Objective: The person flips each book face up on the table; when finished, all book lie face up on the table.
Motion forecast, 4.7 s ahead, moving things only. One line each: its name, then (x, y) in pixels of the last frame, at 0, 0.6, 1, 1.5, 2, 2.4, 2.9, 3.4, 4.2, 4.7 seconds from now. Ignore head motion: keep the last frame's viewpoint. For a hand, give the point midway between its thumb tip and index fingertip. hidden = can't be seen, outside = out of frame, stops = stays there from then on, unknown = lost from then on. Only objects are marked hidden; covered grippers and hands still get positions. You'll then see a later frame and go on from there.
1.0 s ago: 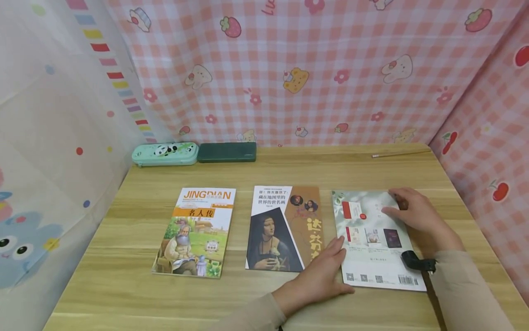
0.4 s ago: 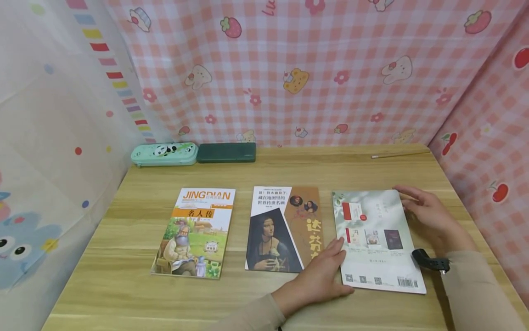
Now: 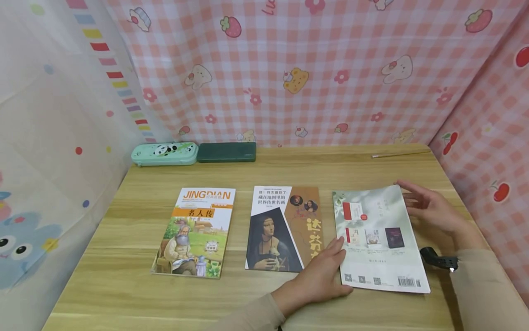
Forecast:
white book with dark cover picture and pale green back: (379, 239) (379, 239) (382, 239) (379, 226) (382, 215) (376, 204) (367, 211) (359, 216) (355, 227) (355, 227)
left hand: (344, 265) (348, 268) (347, 270) (338, 250) (338, 247) (336, 242) (335, 242) (327, 238) (313, 229) (309, 218)
right hand: (391, 195) (399, 197) (405, 200) (410, 190) (406, 170) (403, 162) (390, 162) (373, 169) (360, 182) (373, 191)

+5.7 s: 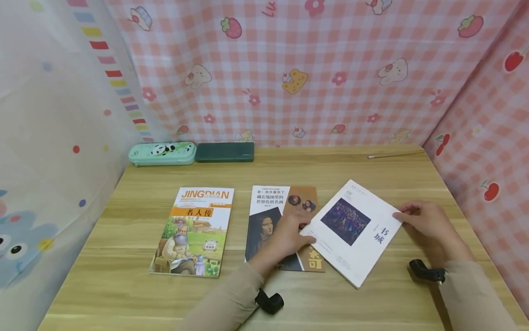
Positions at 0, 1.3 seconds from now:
left hand: (313, 227) (328, 248)
right hand: (388, 211) (375, 190)

